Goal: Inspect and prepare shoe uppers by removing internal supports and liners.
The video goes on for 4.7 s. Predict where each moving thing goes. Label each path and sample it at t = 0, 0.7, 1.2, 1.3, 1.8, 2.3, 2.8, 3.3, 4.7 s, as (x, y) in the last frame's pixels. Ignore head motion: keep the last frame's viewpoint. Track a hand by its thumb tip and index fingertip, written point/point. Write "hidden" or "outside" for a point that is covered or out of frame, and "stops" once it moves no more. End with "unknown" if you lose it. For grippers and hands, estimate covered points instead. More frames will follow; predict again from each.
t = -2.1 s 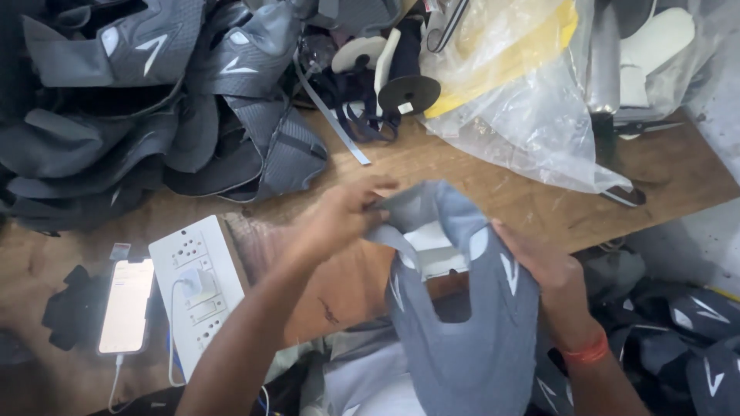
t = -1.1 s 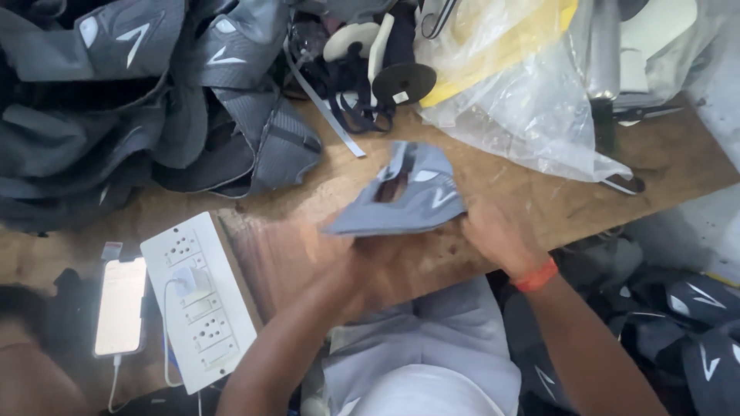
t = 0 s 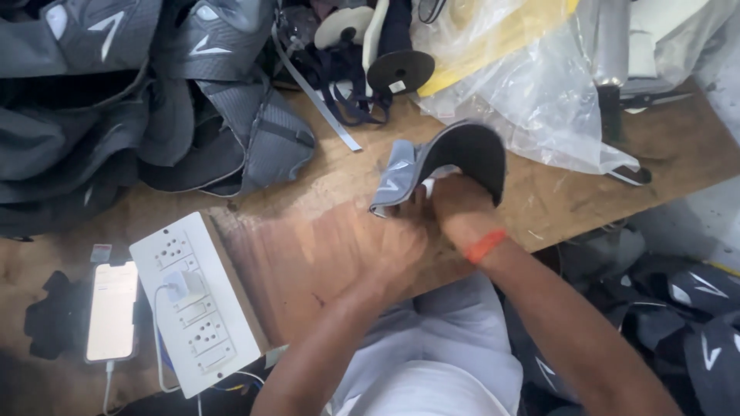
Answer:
grey shoe upper with white logo: (437, 162) (439, 154) (450, 170) (444, 172) (436, 174) (451, 184) (436, 165) stops
left hand: (459, 244)/(435, 183) (434, 222)/(430, 190) (429, 205)/(430, 180) (431, 201)/(432, 176) (437, 211)/(446, 183) (417, 180)/(430, 170) (414, 198)/(435, 193) (424, 197)/(428, 183) (430, 162)/(429, 125)
right hand: (436, 191)/(434, 189) (422, 182)/(424, 175) (451, 201)/(453, 197) (447, 204)/(448, 198) (442, 190)/(434, 167) (434, 200)/(431, 181) (446, 212)/(440, 176) (444, 206)/(439, 172) (447, 198)/(442, 175)

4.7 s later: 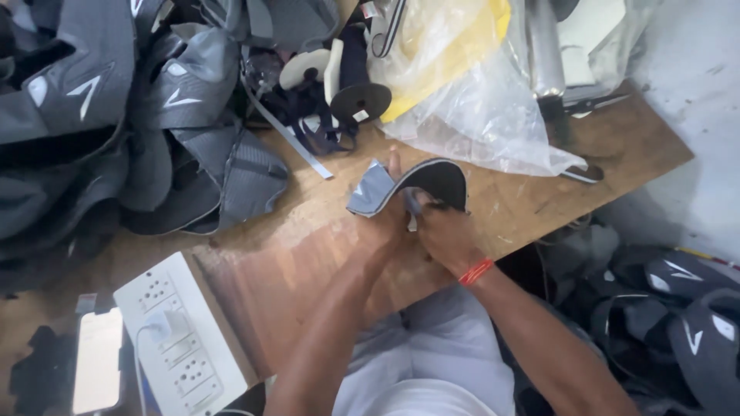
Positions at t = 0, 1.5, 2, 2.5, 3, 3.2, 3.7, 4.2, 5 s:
grey shoe upper with white logo: (409, 185) (416, 206) (421, 196) (399, 177) (367, 201) (371, 199) (375, 195) (376, 214) (375, 198)
left hand: (400, 184)/(394, 151) (412, 231)/(418, 223) (395, 217)/(403, 203) (375, 195)/(382, 177) (367, 203)/(372, 177) (388, 212)/(384, 175) (387, 179)/(388, 170) (376, 221)/(382, 196) (389, 254)/(388, 233)
right hand: (419, 217)/(413, 195) (405, 238)/(394, 207) (429, 226)/(419, 208) (392, 225)/(397, 212) (398, 204)/(388, 186) (404, 210)/(395, 195) (412, 209)/(407, 198) (402, 237)/(406, 217) (386, 230)/(377, 215)

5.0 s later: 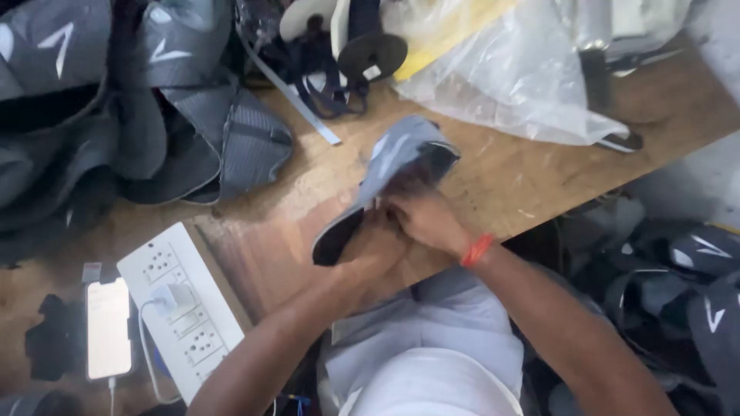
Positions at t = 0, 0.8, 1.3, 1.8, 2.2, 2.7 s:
grey shoe upper with white logo: (387, 176) (412, 170) (432, 160) (439, 161) (442, 158) (452, 163)
left hand: (399, 235)/(399, 212) (390, 176)/(379, 148) (392, 180)/(390, 153) (391, 173)/(395, 160) (393, 186)/(395, 171) (407, 214)/(404, 211)
right hand: (398, 210)/(389, 194) (381, 239)/(376, 236) (411, 170)/(401, 153) (398, 173)/(409, 146) (416, 164)/(414, 146) (431, 177)/(425, 162)

